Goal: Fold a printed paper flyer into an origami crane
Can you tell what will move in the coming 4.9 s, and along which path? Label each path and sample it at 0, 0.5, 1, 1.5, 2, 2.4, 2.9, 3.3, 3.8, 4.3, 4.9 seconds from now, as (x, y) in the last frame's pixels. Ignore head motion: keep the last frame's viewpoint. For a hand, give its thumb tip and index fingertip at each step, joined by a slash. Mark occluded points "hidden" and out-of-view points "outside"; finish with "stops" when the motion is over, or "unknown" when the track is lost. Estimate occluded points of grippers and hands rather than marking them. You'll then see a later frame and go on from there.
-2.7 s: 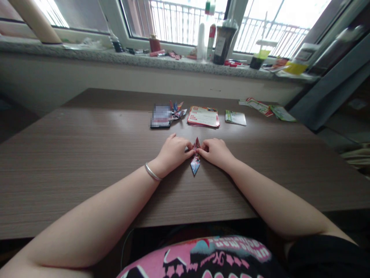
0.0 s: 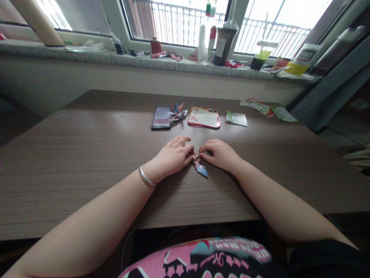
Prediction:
folded printed paper crane: (198, 163) (201, 161) (197, 153) (199, 158) (202, 161) (199, 159) (197, 158) (196, 159) (196, 155) (196, 155) (197, 149)
left hand: (194, 156)/(192, 151) (197, 162)/(192, 156) (196, 153)/(197, 148) (196, 160)/(196, 159) (195, 161)/(196, 160) (191, 152)/(194, 154) (191, 153)/(195, 154) (192, 153)/(194, 154) (190, 154)/(195, 154) (191, 156)/(192, 156) (192, 154)/(191, 154)

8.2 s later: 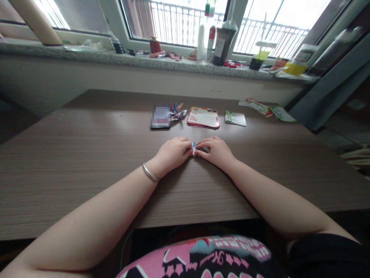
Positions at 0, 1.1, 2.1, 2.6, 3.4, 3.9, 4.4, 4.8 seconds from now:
right hand: (194, 153)/(195, 150) (196, 156)/(194, 148) (198, 154)/(198, 156) (199, 152)/(198, 152) (198, 155)/(198, 154) (198, 156)/(199, 156) (198, 155)/(199, 157) (200, 153)/(196, 150)

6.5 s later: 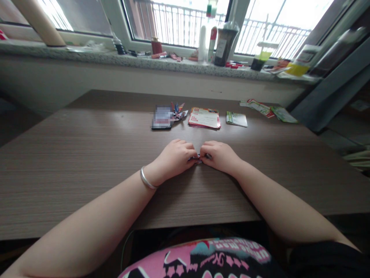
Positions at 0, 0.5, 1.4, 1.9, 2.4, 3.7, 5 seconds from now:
folded printed paper crane: (198, 158) (199, 159) (199, 156) (197, 152) (195, 145) (193, 152) (198, 144)
left hand: (196, 161)/(195, 159) (196, 160)/(195, 161) (197, 156)/(194, 156) (200, 154)/(195, 154) (202, 151)/(199, 149) (199, 147)/(196, 151) (202, 153)/(198, 159)
right hand: (202, 157)/(202, 158) (203, 161)/(202, 162) (203, 157)/(202, 156) (202, 154)/(202, 154) (202, 147)/(203, 150) (195, 157)/(202, 160) (198, 148)/(205, 153)

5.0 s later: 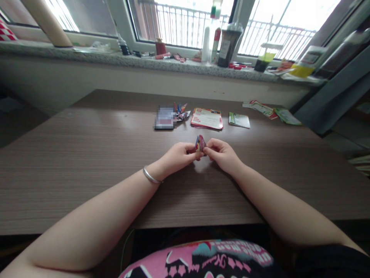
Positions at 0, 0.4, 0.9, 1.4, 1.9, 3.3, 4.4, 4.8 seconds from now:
folded printed paper crane: (201, 144) (199, 145) (199, 141) (201, 146) (201, 146) (200, 152) (201, 154) (202, 157)
left hand: (204, 154)/(200, 159) (204, 151)/(203, 155) (204, 151)/(204, 152) (201, 153)/(199, 155) (204, 154)/(203, 144) (204, 150)/(201, 152) (205, 152)/(199, 152) (209, 157)/(204, 156)
right hand: (201, 149)/(207, 154) (199, 152)/(204, 154) (200, 151)/(208, 154) (201, 151)/(205, 152) (201, 150)/(204, 147) (201, 150)/(202, 148) (206, 148)/(209, 147) (203, 151)/(205, 147)

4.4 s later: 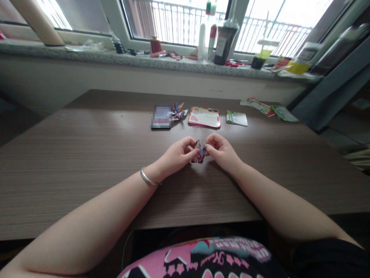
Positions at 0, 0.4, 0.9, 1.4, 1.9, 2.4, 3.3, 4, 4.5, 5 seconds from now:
left hand: (202, 151)/(197, 150) (206, 156)/(201, 154) (205, 155)/(200, 158) (206, 153)/(200, 158) (206, 152)/(200, 157) (206, 151)/(202, 154) (204, 148)/(200, 151) (204, 147)/(200, 150) (204, 146)/(200, 153) (202, 150)/(200, 145)
right hand: (203, 146)/(207, 146) (200, 149)/(202, 146) (202, 150)/(202, 148) (206, 152)/(205, 153) (205, 150)/(204, 152) (204, 148)/(204, 150) (203, 151)/(204, 153) (201, 152)/(202, 154) (203, 149)/(204, 150) (205, 144)/(205, 146)

